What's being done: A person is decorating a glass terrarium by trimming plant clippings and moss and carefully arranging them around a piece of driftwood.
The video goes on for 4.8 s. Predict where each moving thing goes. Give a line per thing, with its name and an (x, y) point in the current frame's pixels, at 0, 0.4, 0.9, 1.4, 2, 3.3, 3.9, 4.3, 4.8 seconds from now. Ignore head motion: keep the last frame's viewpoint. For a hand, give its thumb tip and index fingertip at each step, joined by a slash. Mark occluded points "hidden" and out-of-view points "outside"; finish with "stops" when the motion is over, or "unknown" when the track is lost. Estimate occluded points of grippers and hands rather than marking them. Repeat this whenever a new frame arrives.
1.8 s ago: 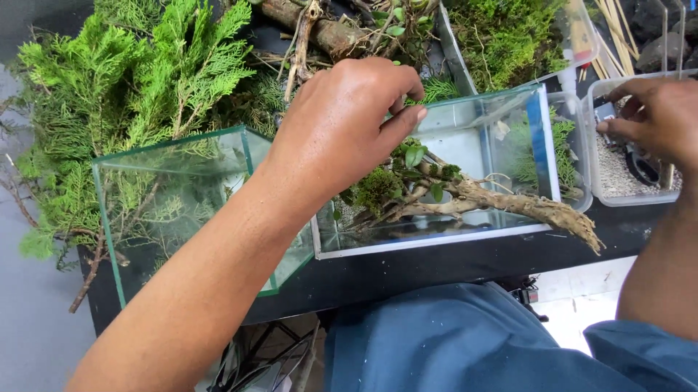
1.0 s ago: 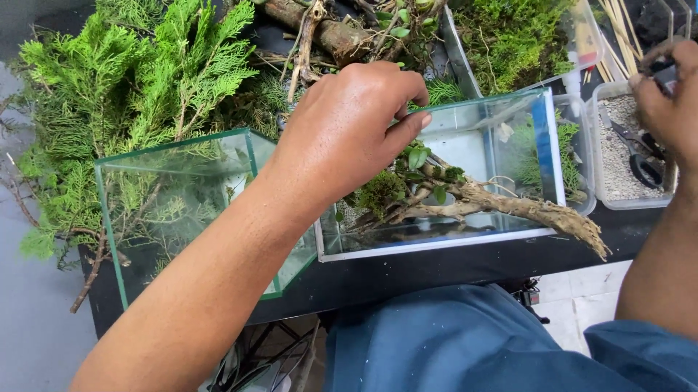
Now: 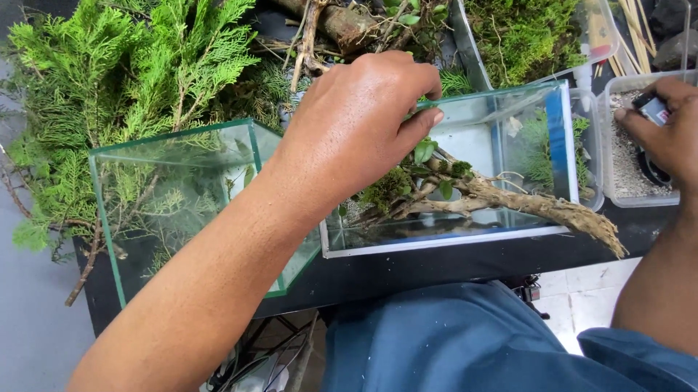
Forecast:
small gray lighter: (652, 108) (658, 107) (625, 31) (607, 28) (542, 17) (536, 13) (533, 17) (522, 17) (522, 18)
translucent hot glue stick: hidden hidden hidden (644, 19) (487, 18) (439, 17) (471, 4) (481, 6) (486, 14)
left hand: (435, 114)/(420, 105) (435, 113)/(420, 108) (436, 114)/(426, 107) (439, 120)/(426, 113) (464, 66)/(442, 54) (417, 35)/(427, 15) (430, 39)/outside (449, 37)/(456, 14) (454, 45)/(459, 29)
right hand: (617, 113)/(639, 115) (626, 107)/(638, 100) (613, 53)/(631, 34) outside/(656, 6) (471, 51)/(478, 7) outside/(524, 44) outside/(524, 48) (531, 14)/(519, 47) (529, 9)/(519, 54)

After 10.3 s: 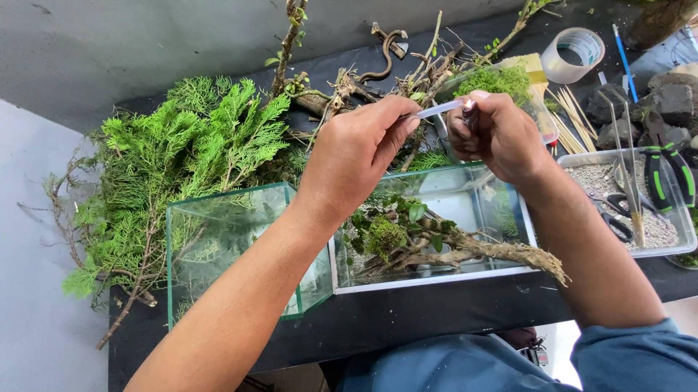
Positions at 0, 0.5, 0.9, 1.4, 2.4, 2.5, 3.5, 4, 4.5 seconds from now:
small gray lighter: (470, 113) (468, 114) (467, 115) (466, 115) (592, 83) (592, 101) (579, 189) stops
translucent hot glue stick: (434, 110) (434, 111) (435, 111) (435, 112) (437, 111) (437, 113) (454, 158) (429, 186) (428, 204)
left hand: (415, 123)/(415, 120) (415, 123)/(415, 120) (417, 123)/(417, 121) (417, 123)/(416, 123) (410, 120)/(417, 125) (410, 121)/(419, 129) (423, 148)/(430, 174) (408, 178)/(400, 204) (409, 193)/(401, 220)
right hand: (474, 104)/(470, 136) (472, 106)/(470, 137) (469, 108)/(469, 137) (467, 108)/(468, 138) (597, 81)/(576, 77) (596, 98)/(576, 95) (572, 158)/(576, 146) (559, 167)/(563, 146) (554, 176)/(555, 155)

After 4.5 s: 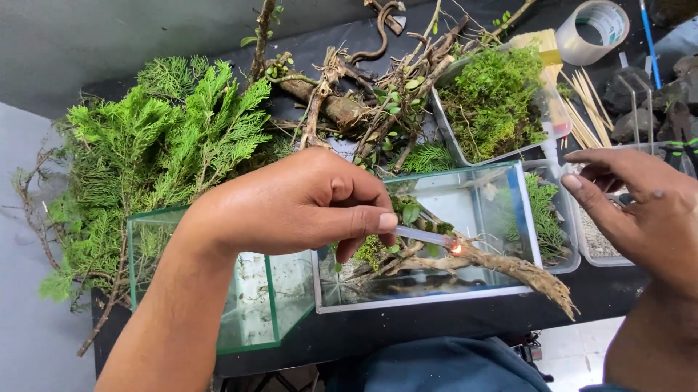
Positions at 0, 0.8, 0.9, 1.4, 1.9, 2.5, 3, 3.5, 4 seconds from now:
translucent hot glue stick: (419, 234) (397, 200) (407, 194) (402, 211) (494, 181) (456, 143) (499, 203) hidden hidden
left hand: (396, 224)/(388, 250) (386, 209)/(384, 203) (390, 198)/(383, 204) (397, 222)/(402, 202) (444, 185)/(457, 176) (445, 173)/(451, 156) (401, 165)/(402, 159) (393, 176)/(403, 158) (391, 178)/(403, 157)
right hand: (565, 182)/(568, 157) (565, 180)/(566, 151) (562, 181)/(564, 152) (559, 184)/(560, 154) (465, 198)/(459, 157) (462, 193)/(458, 161) (538, 216)/(523, 191) (484, 220)/(483, 228) (472, 218)/(463, 227)

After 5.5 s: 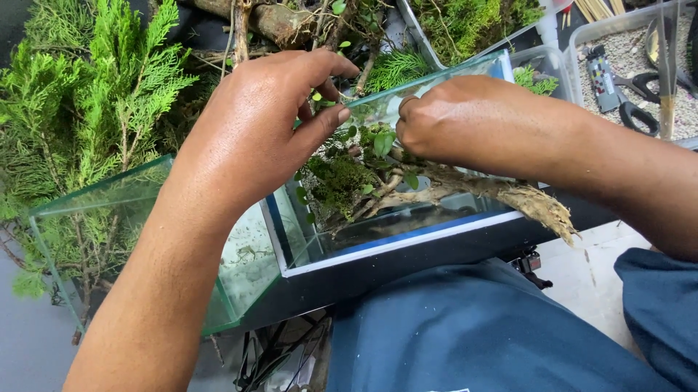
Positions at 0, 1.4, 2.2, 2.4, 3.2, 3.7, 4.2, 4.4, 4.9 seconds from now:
translucent hot glue stick: hidden hidden hidden hidden hidden (403, 145) (406, 142) (427, 120) outside
left hand: (341, 112)/(349, 77) (339, 120)/(349, 78) (342, 122)/(349, 79) (341, 122)/(347, 79) (339, 127)/(347, 82) (341, 130)/(349, 83) (341, 131)/(347, 86) (341, 128)/(349, 83) (383, 120)/(392, 85)
right hand: (449, 123)/(442, 137) (448, 133)/(439, 143) (445, 128)/(434, 139) (442, 133)/(434, 140) (445, 127)/(434, 135) (454, 113)/(447, 135) (459, 120)/(450, 126) (517, 107)/(476, 110) outside/(543, 51)

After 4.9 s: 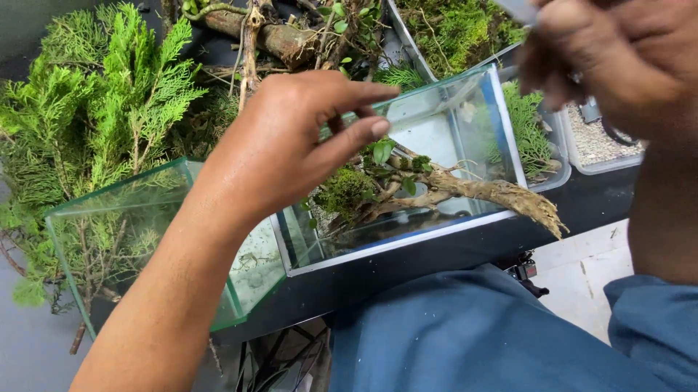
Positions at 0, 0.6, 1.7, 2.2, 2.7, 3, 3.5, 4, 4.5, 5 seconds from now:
translucent hot glue stick: (517, 10) (340, 51) (371, 63) (338, 43) (352, 82) (344, 63) hidden hidden hidden (358, 89)
green cypress sprig: (517, 131) (517, 131) (528, 162) (467, 87) (482, 41) (498, 52) (467, 108) (395, 131) (398, 159) (409, 142)
left hand: (386, 123)/(393, 92) (372, 64)/(381, 67) (398, 85)/(389, 122) (385, 71)/(391, 71) (398, 120)/(403, 61) (382, 83)/(395, 37) outside/(278, 38) (284, 12)/(314, 64) (308, 23)/(325, 79) (373, 102)/(359, 112)
right hand: (552, 16)/(528, 65) (544, 74)/(552, 49) (551, 117)/(514, 120) (517, 91)/(505, 48) (498, 49)/(494, 11) (520, 69)/(496, 47) (509, 109)/(471, 88) (445, 119)/(429, 122) (416, 140)/(420, 141) (451, 139)/(462, 141)

